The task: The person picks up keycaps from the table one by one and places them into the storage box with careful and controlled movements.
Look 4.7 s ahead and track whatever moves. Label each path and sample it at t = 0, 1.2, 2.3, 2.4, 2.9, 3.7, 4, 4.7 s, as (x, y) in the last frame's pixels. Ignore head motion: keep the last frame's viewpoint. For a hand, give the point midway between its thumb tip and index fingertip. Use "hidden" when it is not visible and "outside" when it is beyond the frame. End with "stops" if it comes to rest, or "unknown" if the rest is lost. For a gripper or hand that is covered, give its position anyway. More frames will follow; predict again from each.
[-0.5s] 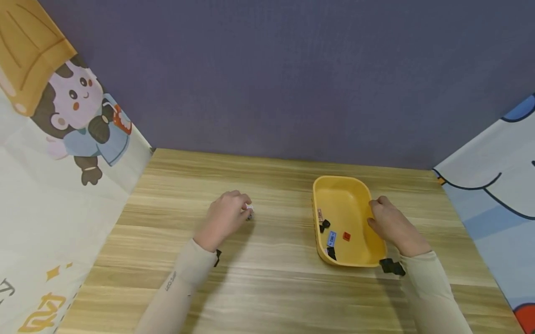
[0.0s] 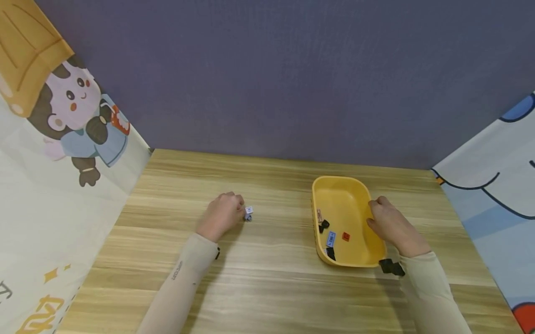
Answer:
white keycap: (249, 210) (263, 208) (319, 242) (326, 246) stops
small blue patterned keycap: (248, 218) (248, 218) (248, 218) (248, 218) (249, 218) (251, 219) (251, 219) (275, 216)
left hand: (244, 212) (262, 211) (330, 231) (329, 231) (282, 222) (253, 219) (253, 221) (277, 217)

